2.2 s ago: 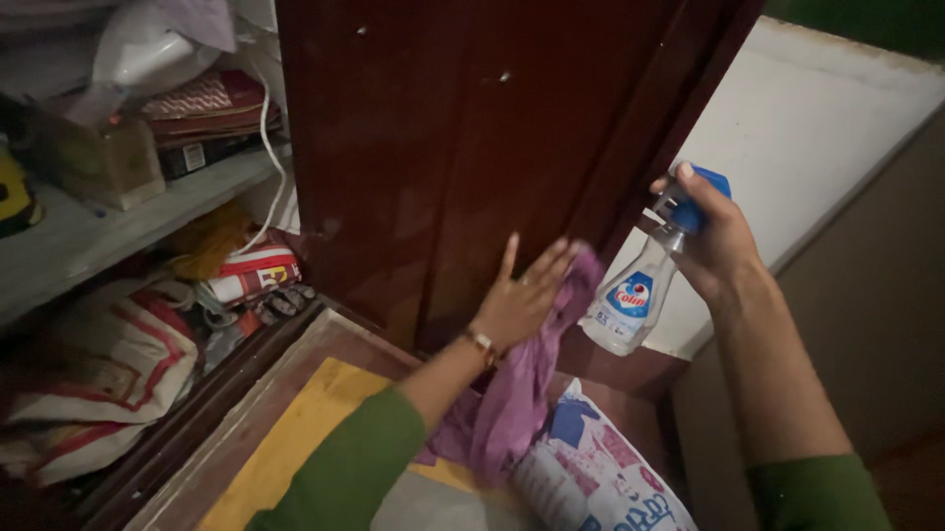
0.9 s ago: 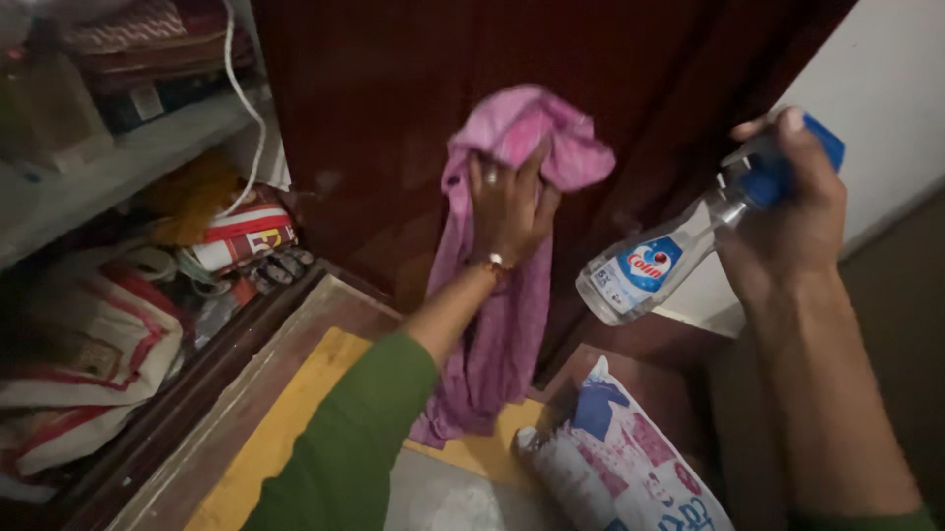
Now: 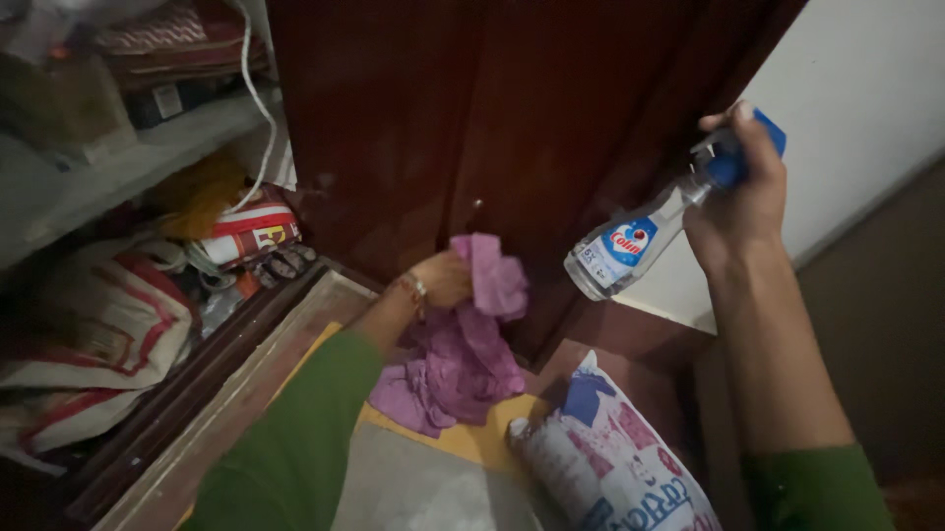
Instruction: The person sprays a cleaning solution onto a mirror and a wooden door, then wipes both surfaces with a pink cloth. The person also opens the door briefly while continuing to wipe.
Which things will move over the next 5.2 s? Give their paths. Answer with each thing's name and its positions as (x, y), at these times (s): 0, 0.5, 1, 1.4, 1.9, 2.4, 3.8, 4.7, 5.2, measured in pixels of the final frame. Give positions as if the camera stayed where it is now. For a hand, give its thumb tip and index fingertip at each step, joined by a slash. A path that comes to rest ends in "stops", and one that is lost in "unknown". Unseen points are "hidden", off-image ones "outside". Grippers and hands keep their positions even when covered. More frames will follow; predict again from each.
pink cloth: (465, 336) (504, 216) (505, 256) (470, 329) (448, 334) (470, 253) (528, 275) (477, 348) (484, 353)
clear Colin spray bottle with blue trigger: (661, 218) (663, 229) (665, 228) (663, 206) (658, 191) (656, 213) (666, 213) (658, 198) (660, 198)
dark red-brown cupboard door: (487, 140) (461, 143) (468, 156) (483, 147) (495, 143) (490, 124) (484, 162) (486, 173) (490, 170)
left hand: (470, 292)/(469, 294) (590, 106)/(564, 113) (601, 173)/(584, 173) (507, 295)/(498, 290) (467, 302)/(462, 294) (568, 150)/(558, 145) (587, 151)/(604, 149) (469, 326)/(466, 327) (507, 324)/(505, 322)
right hand: (744, 112)/(735, 122) (748, 112)/(722, 130) (742, 116)/(732, 128) (740, 107)/(731, 119) (737, 105)/(724, 115) (744, 106)/(722, 123) (753, 121)/(741, 145) (751, 125)/(724, 146) (751, 114)/(724, 126)

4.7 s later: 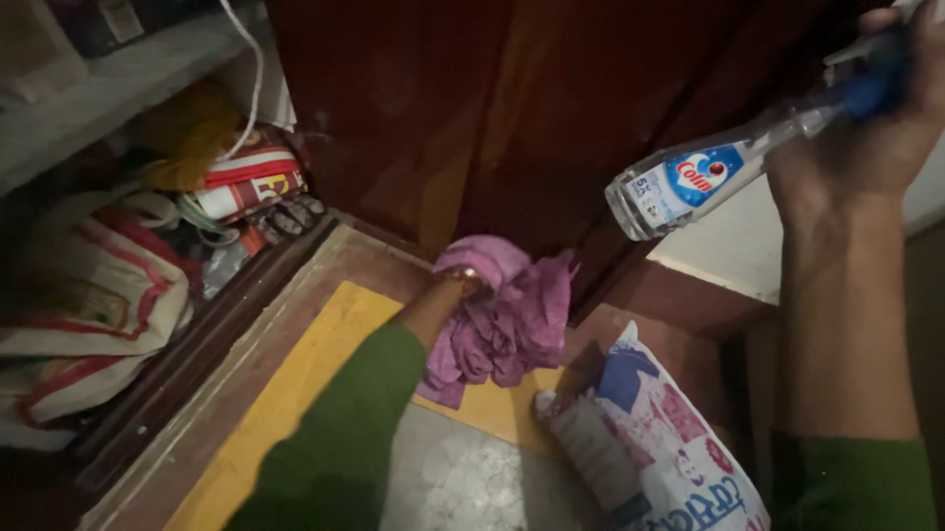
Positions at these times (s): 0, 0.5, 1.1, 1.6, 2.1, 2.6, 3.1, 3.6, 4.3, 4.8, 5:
pink cloth: (499, 317) (507, 323) (530, 288) (596, 267) (568, 313) (536, 351) (521, 364) (543, 346) (514, 221) (492, 216) (488, 231)
clear Colin spray bottle with blue trigger: (750, 152) (758, 153) (763, 176) (799, 214) (796, 214) (795, 209) (789, 192) (776, 167) (782, 177) (747, 135) (746, 125)
dark red-brown cupboard door: (517, 115) (524, 112) (518, 71) (509, 71) (508, 92) (512, 103) (527, 108) (523, 103) (516, 32) (517, 40) (522, 43)
left hand: (491, 293)/(488, 294) (534, 292)/(532, 290) (638, 164)/(638, 147) (779, 65)/(786, 51) (657, 266)/(650, 247) (590, 336)/(583, 320) (566, 362)/(559, 352) (581, 340)/(574, 331) (603, 38)/(592, 19) (582, 70)/(577, 40) (567, 117)/(564, 87)
right hand: (922, 43)/(867, 76) (938, 22)/(881, 45) outside/(886, 43) outside/(938, 37) outside/(932, 42) outside/(929, 50) (944, 41)/(909, 58) (929, 14)/(888, 38) outside/(903, 35) outside/(909, 7) outside/(890, 10)

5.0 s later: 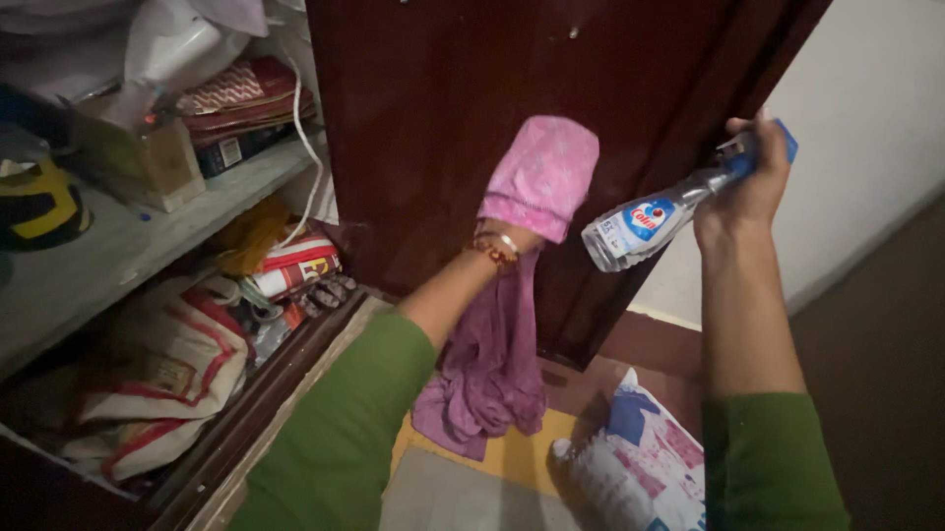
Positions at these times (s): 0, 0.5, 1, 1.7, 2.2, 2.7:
pink cloth: (505, 288) (494, 344) (493, 329) (556, 267) (539, 306) (518, 353)
clear Colin spray bottle with blue trigger: (682, 199) (680, 200) (691, 219) (772, 216) (714, 237) (674, 247)
dark red-brown cupboard door: (524, 155) (529, 161) (529, 146) (532, 158) (527, 172) (522, 186)
left hand: (559, 200)/(554, 179) (532, 285)/(528, 266) (531, 256)/(534, 231) (617, 182)/(611, 131) (591, 237)/(592, 205) (569, 323)/(574, 300)
right hand: (766, 117)/(753, 129) (755, 117)/(746, 127) (761, 124)/(743, 140) (795, 126)/(787, 116) (742, 145)/(726, 143) (697, 178)/(698, 171)

